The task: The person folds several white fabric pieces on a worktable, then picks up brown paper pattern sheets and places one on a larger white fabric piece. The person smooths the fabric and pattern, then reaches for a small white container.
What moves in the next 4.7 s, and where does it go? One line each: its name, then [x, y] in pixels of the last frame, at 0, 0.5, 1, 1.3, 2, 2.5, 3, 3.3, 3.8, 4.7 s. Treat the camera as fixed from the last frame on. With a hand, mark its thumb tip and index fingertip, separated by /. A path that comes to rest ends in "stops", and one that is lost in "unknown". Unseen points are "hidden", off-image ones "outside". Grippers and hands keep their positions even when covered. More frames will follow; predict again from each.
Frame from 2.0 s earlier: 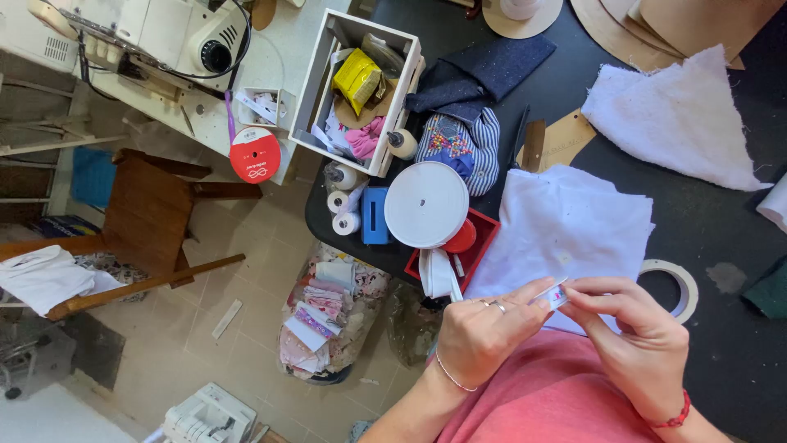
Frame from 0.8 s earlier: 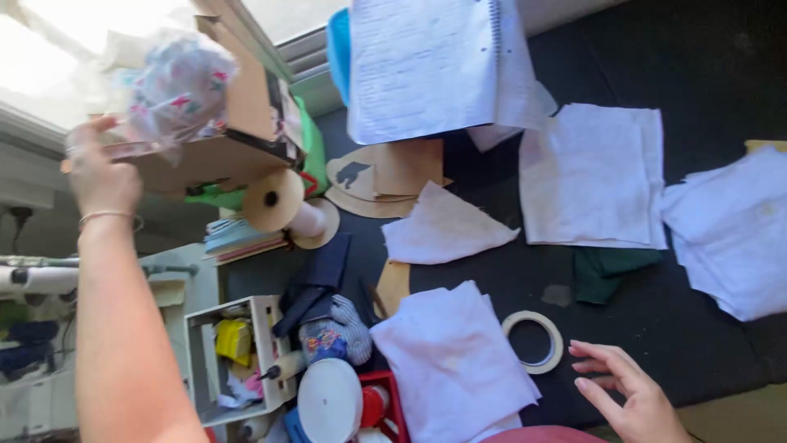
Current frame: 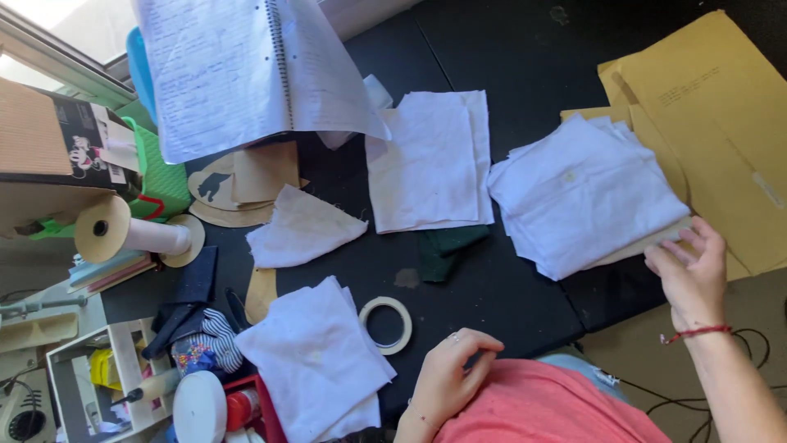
white cut fabric piece: [588, 194] [569, 193] [630, 233] [596, 213] [547, 231] [532, 239] [547, 234] [533, 240] [489, 269] [533, 249]
left hand: [490, 353]/[499, 351] [644, 264]/[640, 202] [650, 265]/[712, 265] [713, 215]/[672, 210] [459, 264]/[433, 258] [503, 263]/[499, 249] [489, 258]/[484, 246] [464, 291]/[451, 270] [424, 328]/[411, 299] [504, 238]/[514, 213]
right hand: [652, 250]/[693, 223] [674, 216]/[685, 208] [711, 184]/[642, 179] [668, 224]/[622, 193] [676, 201]/[677, 162] [655, 208]/[660, 179] [654, 226]/[653, 207] [645, 234]/[648, 214] [635, 239]/[642, 219] [575, 273]/[555, 247]

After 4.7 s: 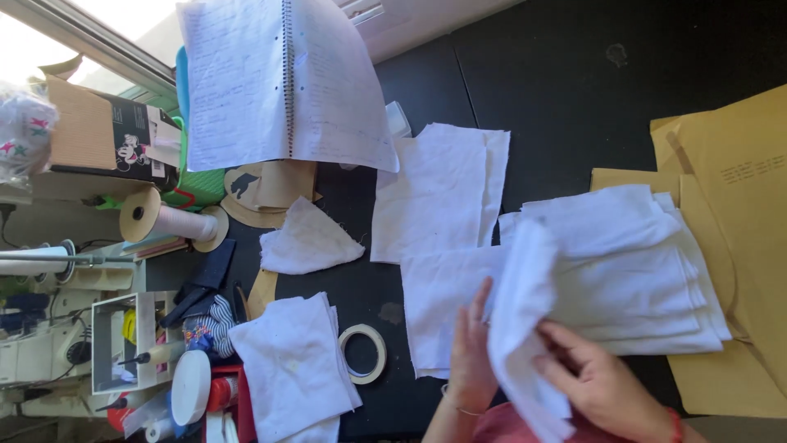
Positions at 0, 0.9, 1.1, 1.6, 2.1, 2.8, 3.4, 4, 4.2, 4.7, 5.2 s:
white cut fabric piece: [523, 314] [467, 310] [529, 209] [552, 127] stops
white cut fabric piece: [621, 271] [621, 271] [621, 271] [621, 271] [605, 269] [642, 347] [633, 343] [631, 336] [635, 334] [632, 332] [628, 360]
left hand: [463, 307]/[489, 279] [386, 295]/[380, 278] [387, 302]/[383, 288] [543, 336]/[531, 301] [563, 267]/[542, 259] [546, 329]/[577, 318] [529, 250]/[525, 248] [579, 252]/[580, 241] [589, 258]/[583, 230] [599, 256]/[595, 244] [629, 414]/[652, 417]
right hand: [538, 363]/[529, 325] [484, 299]/[477, 290] [547, 182]/[528, 177] [658, 266]/[655, 250] [632, 322]/[628, 305] outside/[703, 432] outside/[715, 438] outside/[712, 430] outside/[713, 431] outside/[705, 426] [700, 442]/[696, 429]

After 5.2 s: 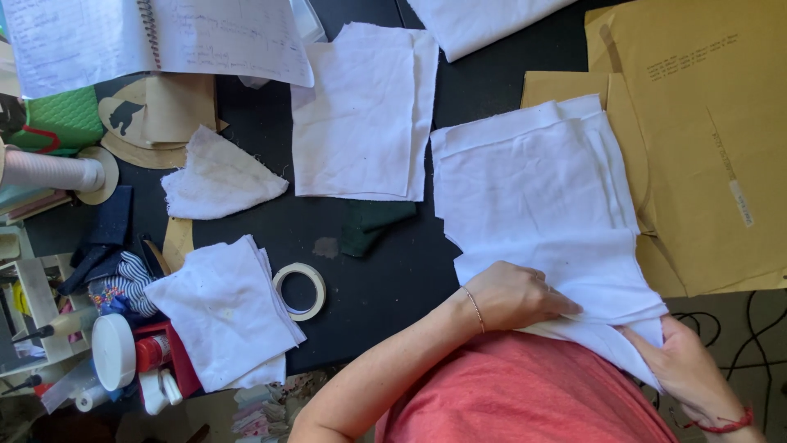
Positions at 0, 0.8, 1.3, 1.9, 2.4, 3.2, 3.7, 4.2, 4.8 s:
white cut fabric piece: [559, 265] [565, 240] [572, 255] [550, 173] [507, 162] outside stops
white cut fabric piece: hidden hidden [527, 154] [527, 154] [527, 154] [533, 185] [537, 191] [538, 194] [539, 228]
left hand: [559, 313]/[578, 312] [508, 175]/[489, 142] [521, 226]/[552, 206] [505, 205]/[499, 178] [465, 194]/[458, 177] [485, 171]/[469, 153] [493, 223]/[495, 192] [495, 209]/[493, 194] [524, 345]/[532, 327]
right hand: [616, 326]/[613, 315] [620, 329]/[620, 307] [619, 324]/[614, 302] [640, 213]/[614, 189] [549, 158]/[528, 139] [562, 153]/[564, 138] [612, 258]/[596, 253] [601, 182]/[592, 171] [668, 325]/[637, 330]

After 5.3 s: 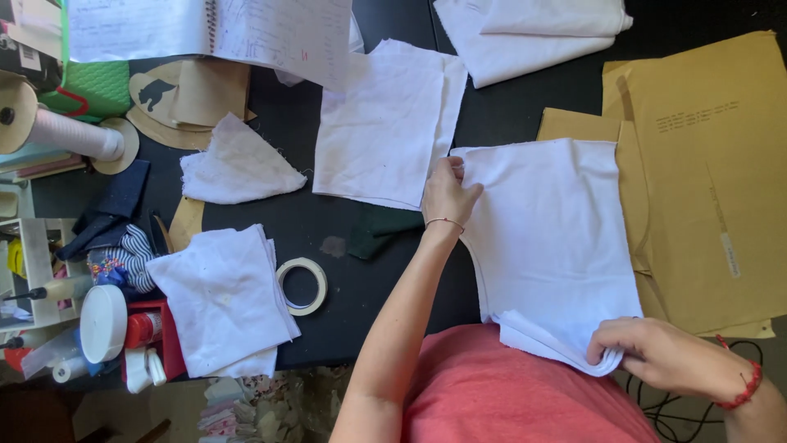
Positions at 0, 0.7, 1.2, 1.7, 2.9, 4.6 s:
white cut fabric piece: [547, 246] [543, 251] [545, 252] [545, 215] outside [518, 18]
left hand: [477, 186]/[461, 166] [542, 330]/[555, 321] [526, 280]/[555, 276] [470, 201]/[476, 186] [408, 234]/[406, 237] [466, 232]/[469, 217]
right hand: [631, 359]/[594, 365] [618, 360]/[590, 357] [617, 360]/[599, 358] [621, 196]/[614, 180] outside unknown

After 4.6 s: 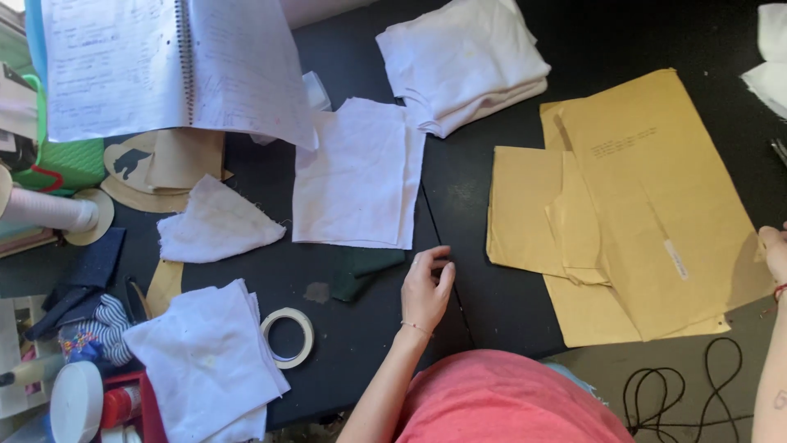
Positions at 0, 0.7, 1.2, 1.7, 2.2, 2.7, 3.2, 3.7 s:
stack of brown paper pattern sheets: hidden [614, 233] [431, 240] [347, 274] [328, 286] [334, 282] [334, 281] [338, 276]
left hand: [448, 266]/[449, 252] [551, 268]/[541, 256] [361, 320]/[376, 300] [298, 384]/[298, 369] [282, 387]/[272, 374] [277, 386]/[283, 365] [278, 383]/[272, 373] [284, 380]/[274, 369]

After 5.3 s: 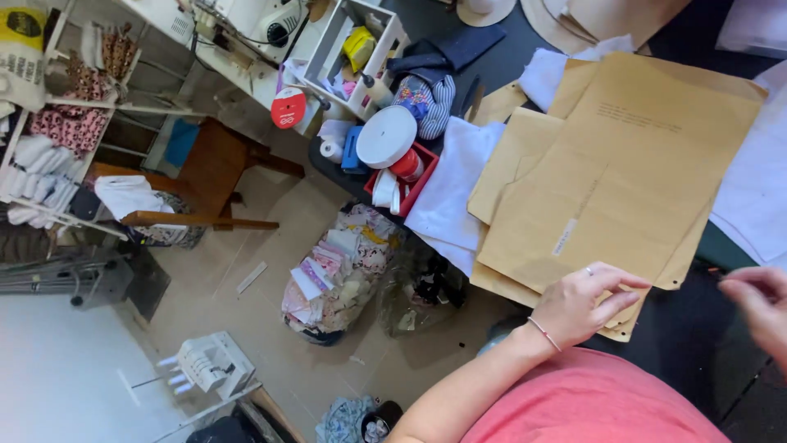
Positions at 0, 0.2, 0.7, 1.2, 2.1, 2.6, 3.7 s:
left hand: [634, 296]/[644, 287] [626, 289]/[628, 285] [546, 229]/[545, 226] [535, 217]/[535, 214] [435, 102]/[430, 95] [438, 105]/[432, 100] outside
right hand: [724, 282]/[726, 280] [640, 303]/[634, 294] [667, 314]/[667, 295] [685, 327]/[682, 312] [708, 339]/[706, 321] [709, 339]/[705, 319] outside

